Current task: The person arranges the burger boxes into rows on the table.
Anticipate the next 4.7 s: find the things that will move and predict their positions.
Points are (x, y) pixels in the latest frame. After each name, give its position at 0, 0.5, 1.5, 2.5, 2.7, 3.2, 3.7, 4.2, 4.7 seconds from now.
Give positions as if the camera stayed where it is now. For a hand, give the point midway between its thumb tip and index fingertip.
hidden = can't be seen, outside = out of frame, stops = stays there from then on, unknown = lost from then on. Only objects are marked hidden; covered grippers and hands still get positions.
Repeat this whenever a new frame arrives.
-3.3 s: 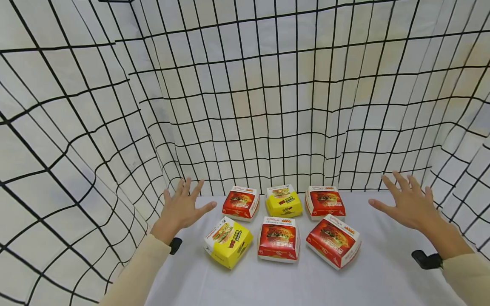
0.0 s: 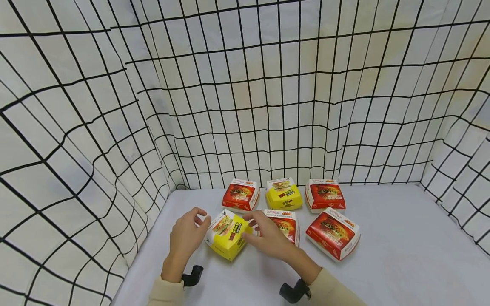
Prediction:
left hand: (199, 216) (200, 221) (208, 226) (209, 224) (208, 223) (209, 220) (205, 221) (211, 230) (212, 231)
right hand: (232, 225) (224, 224) (222, 224) (224, 231) (226, 232) (229, 235) (229, 225) (221, 221) (221, 225)

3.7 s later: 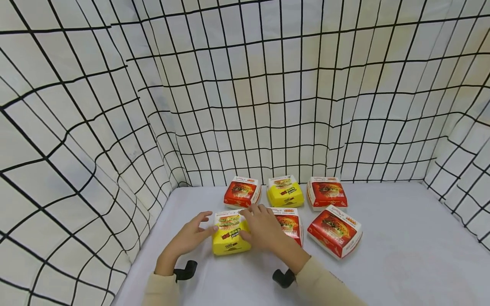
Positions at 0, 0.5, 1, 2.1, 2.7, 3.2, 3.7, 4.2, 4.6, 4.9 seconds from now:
left hand: (207, 219) (212, 228) (214, 228) (209, 228) (206, 226) (205, 224) (206, 222) (209, 229) (207, 230) (206, 228)
right hand: (230, 222) (222, 219) (223, 222) (225, 227) (230, 229) (231, 229) (232, 224) (235, 229) (237, 232) (235, 225)

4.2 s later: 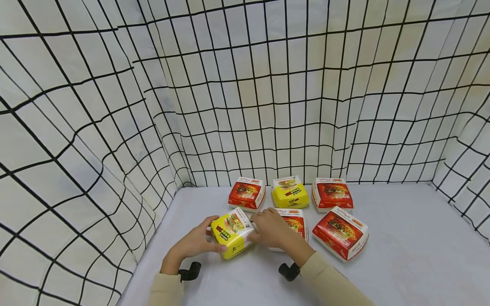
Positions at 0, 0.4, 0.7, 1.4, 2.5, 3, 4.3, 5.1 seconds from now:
left hand: (214, 230) (211, 231) (210, 228) (211, 230) (208, 228) (208, 227) (208, 222) (207, 218)
right hand: (240, 229) (242, 233) (240, 226) (231, 217) (233, 220) (234, 223) (238, 228) (237, 224)

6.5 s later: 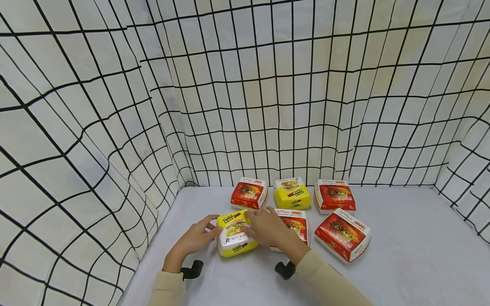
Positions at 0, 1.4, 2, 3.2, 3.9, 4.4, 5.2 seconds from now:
left hand: (213, 222) (216, 217) (218, 222) (220, 222) (218, 221) (212, 213) (214, 194)

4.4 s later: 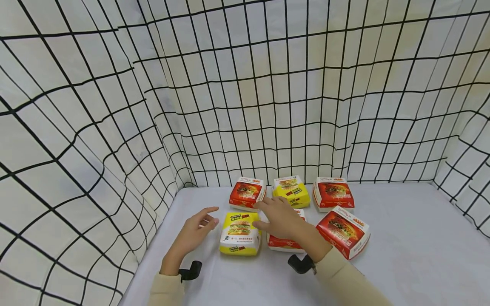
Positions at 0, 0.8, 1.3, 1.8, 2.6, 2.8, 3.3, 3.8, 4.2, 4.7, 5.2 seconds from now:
left hand: (210, 213) (211, 195) (220, 194) (222, 194) (226, 192) (226, 193) (227, 194) (226, 194) (224, 193) (224, 191) (230, 196)
right hand: (244, 215) (249, 195) (249, 187) (247, 187) unknown

